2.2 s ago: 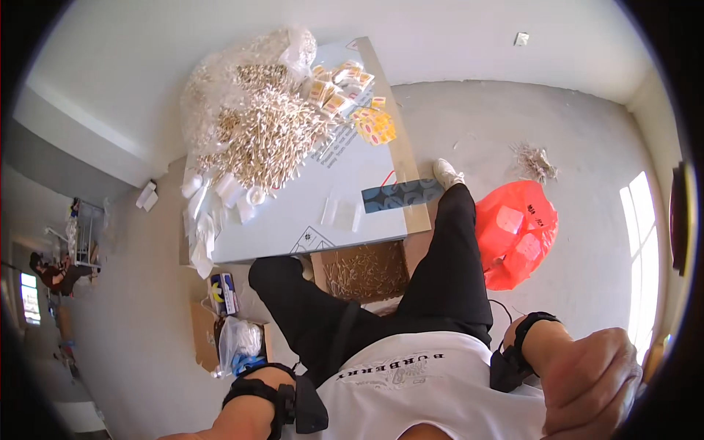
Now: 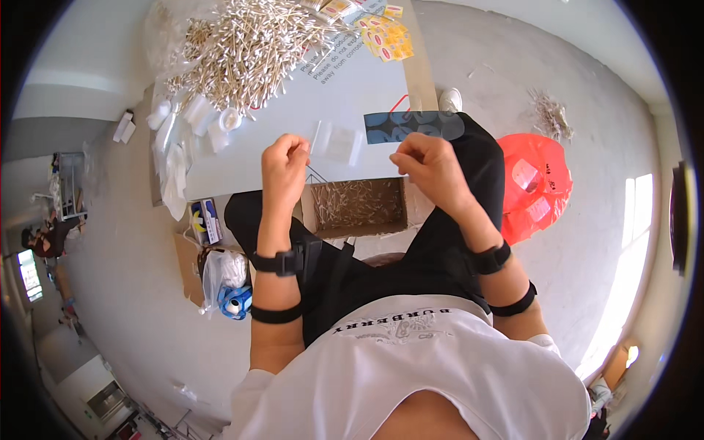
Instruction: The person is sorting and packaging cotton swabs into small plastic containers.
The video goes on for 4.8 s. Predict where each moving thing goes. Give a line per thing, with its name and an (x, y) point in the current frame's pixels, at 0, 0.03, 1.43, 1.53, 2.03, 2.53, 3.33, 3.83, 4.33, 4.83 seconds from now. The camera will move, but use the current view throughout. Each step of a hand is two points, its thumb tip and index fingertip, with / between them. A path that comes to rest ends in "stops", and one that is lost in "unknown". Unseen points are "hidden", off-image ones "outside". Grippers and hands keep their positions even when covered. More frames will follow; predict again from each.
clear plastic bag: (344, 145) (344, 145) hidden hidden hidden hidden hidden (358, 152) (366, 134) (375, 145)
narrow clear plastic bag: (321, 139) (321, 139) (355, 159) (356, 148) (363, 159) (368, 180) hidden hidden hidden hidden
left hand: (308, 146)/(306, 150) (304, 146)/(300, 149) (351, 156)/(348, 156) (351, 158)/(350, 151) (359, 153)/(360, 150) (358, 159)/(360, 159) (229, 116)/(227, 120) (348, 151)/(344, 152) (376, 156)/(366, 154) (370, 154)/(365, 160)
right hand: (396, 155)/(406, 164) (384, 156)/(394, 164) (350, 140)/(355, 148) (356, 143)/(360, 151) (364, 151)/(363, 158) (359, 151)/(366, 161) (344, 162)/(346, 156) (361, 133)/(369, 140) (373, 135)/(377, 144) (374, 149)/(374, 152)

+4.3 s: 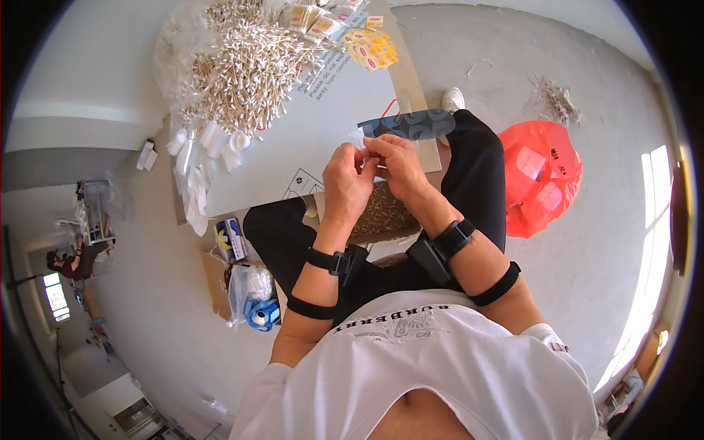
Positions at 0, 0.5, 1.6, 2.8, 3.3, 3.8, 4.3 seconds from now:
clear plastic bag: (359, 141) (372, 150) (461, 100) (458, 112) (456, 114) (436, 122) (437, 122)
left hand: (372, 160)/(362, 159) (367, 159)/(362, 165) (445, 102)/(445, 101) (430, 106)/(435, 104) (427, 110)/(425, 108) (409, 114)/(406, 111) (362, 118)/(357, 106)
right hand: (367, 141)/(371, 149) (368, 154)/(369, 157) (458, 115)/(454, 119) (446, 134)/(442, 136) (441, 135)/(441, 139) (413, 147)/(419, 150) (433, 149)/(438, 154)

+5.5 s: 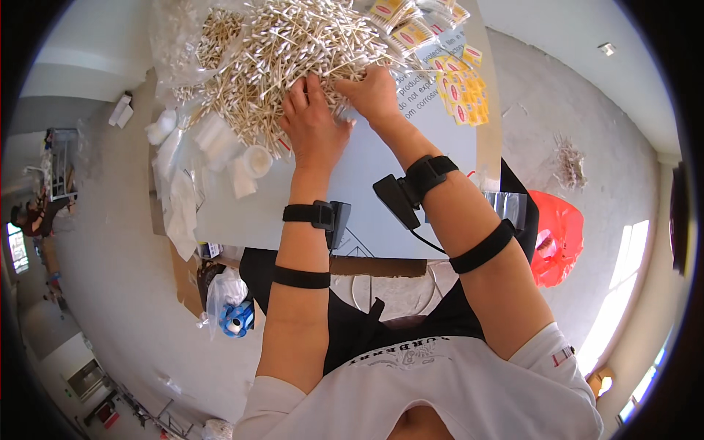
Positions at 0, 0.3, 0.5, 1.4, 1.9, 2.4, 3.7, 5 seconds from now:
large pile of cotton swabs: (292, 57) (302, 60) (306, 72) (325, 93) (326, 101) (328, 110) stops
single cotton swab: hidden hidden hidden hidden hidden (405, 168) (391, 272) hidden
left hand: (346, 120)/(315, 78) (350, 130)/(313, 76) (349, 143)/(318, 82) (388, 177)/(387, 133) unknown
right hand: (337, 86)/(357, 87) (359, 102)/(365, 102) (380, 125)/(385, 127) (419, 146)/(418, 138) (410, 147)/(411, 143) (416, 169)/(415, 166) (406, 278)/(405, 271) (420, 179)/(428, 167)

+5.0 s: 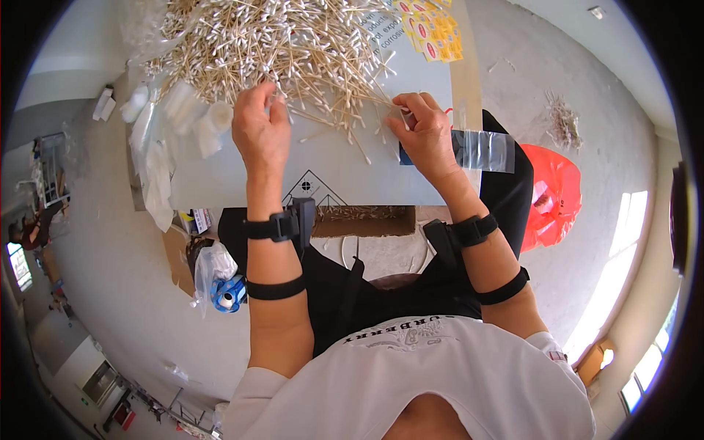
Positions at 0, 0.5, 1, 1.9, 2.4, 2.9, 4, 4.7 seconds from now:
large pile of cotton swabs: (280, 46) (280, 46) (280, 46) (280, 46) (275, 53) (263, 51) stops
small bunch of cotton swabs: hidden hidden hidden hidden hidden (386, 95) (378, 137) (383, 141)
left hand: (279, 97)/(271, 86) (280, 80)/(280, 79) (293, 121)/(289, 130) (343, 189)/(342, 188) (377, 133)/(361, 89) (345, 97)/(340, 77) (364, 142)/(365, 125) (370, 142)/(348, 110)
right hand: (391, 120)/(398, 107) (391, 134)/(398, 115) (400, 126)/(407, 109) (409, 131)/(411, 131) (403, 125)/(402, 118) (393, 96)/(399, 77) (358, 95)/(359, 95) (410, 124)/(404, 108)

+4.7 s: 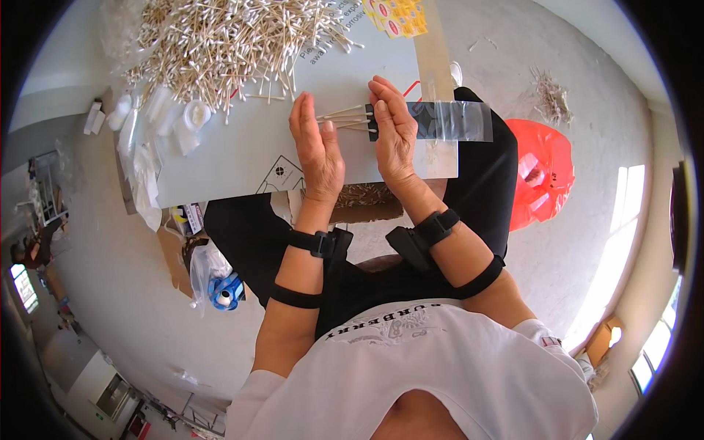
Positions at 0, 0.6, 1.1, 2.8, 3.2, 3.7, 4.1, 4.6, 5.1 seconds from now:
left hand: (339, 122)/(315, 94) (328, 134)/(331, 126) (344, 136)/(346, 127) (300, 120)/(297, 107) (274, 103)/(273, 90) (287, 98)/(287, 84) (315, 109)/(314, 94) (328, 113)/(325, 104) (345, 117)/(335, 88)
right hand: (377, 101)/(371, 86) (365, 124)/(364, 119) (364, 120)/(366, 119) (352, 114)/(356, 109) (285, 88)/(301, 77) (343, 96)/(349, 90) (357, 102)/(357, 90) (322, 69)/(327, 65) (343, 79)/(350, 79)

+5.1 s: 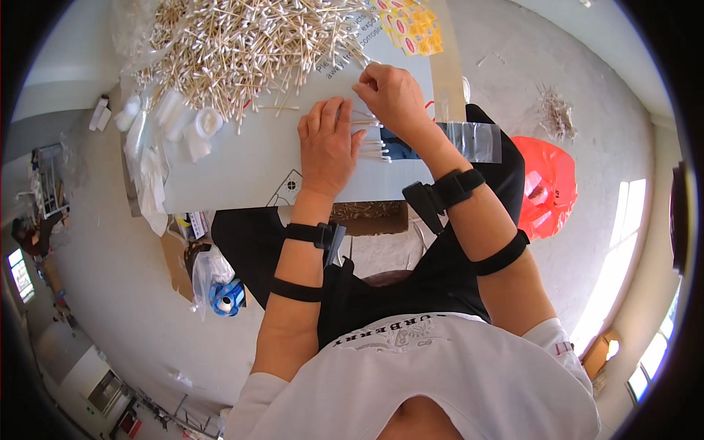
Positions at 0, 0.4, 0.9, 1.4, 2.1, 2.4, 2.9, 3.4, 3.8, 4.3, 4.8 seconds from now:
small bunch of cotton swabs: (365, 136) (364, 132) (363, 136) (367, 133) (367, 137) (367, 144) (374, 144) (374, 144) (373, 147) (378, 145) (385, 144)
left hand: (359, 133)/(350, 103) (360, 134)/(352, 103) (359, 133)/(348, 98) (378, 146)/(355, 106) (357, 134)/(333, 93) (360, 149)/(334, 109) (389, 175)/(366, 120) (380, 173)/(366, 120) (368, 146)/(342, 107) (366, 151)/(348, 109) (383, 171)/(371, 125)
right hand: (359, 94)/(365, 94) (340, 69)/(349, 66) (373, 102)/(377, 99) (404, 126)/(403, 111) (409, 115)/(398, 96) (408, 123)/(399, 103) (403, 143)/(402, 131) (387, 156)/(394, 156) (403, 132)/(406, 115) (398, 142)/(398, 111) (426, 145)/(438, 134)

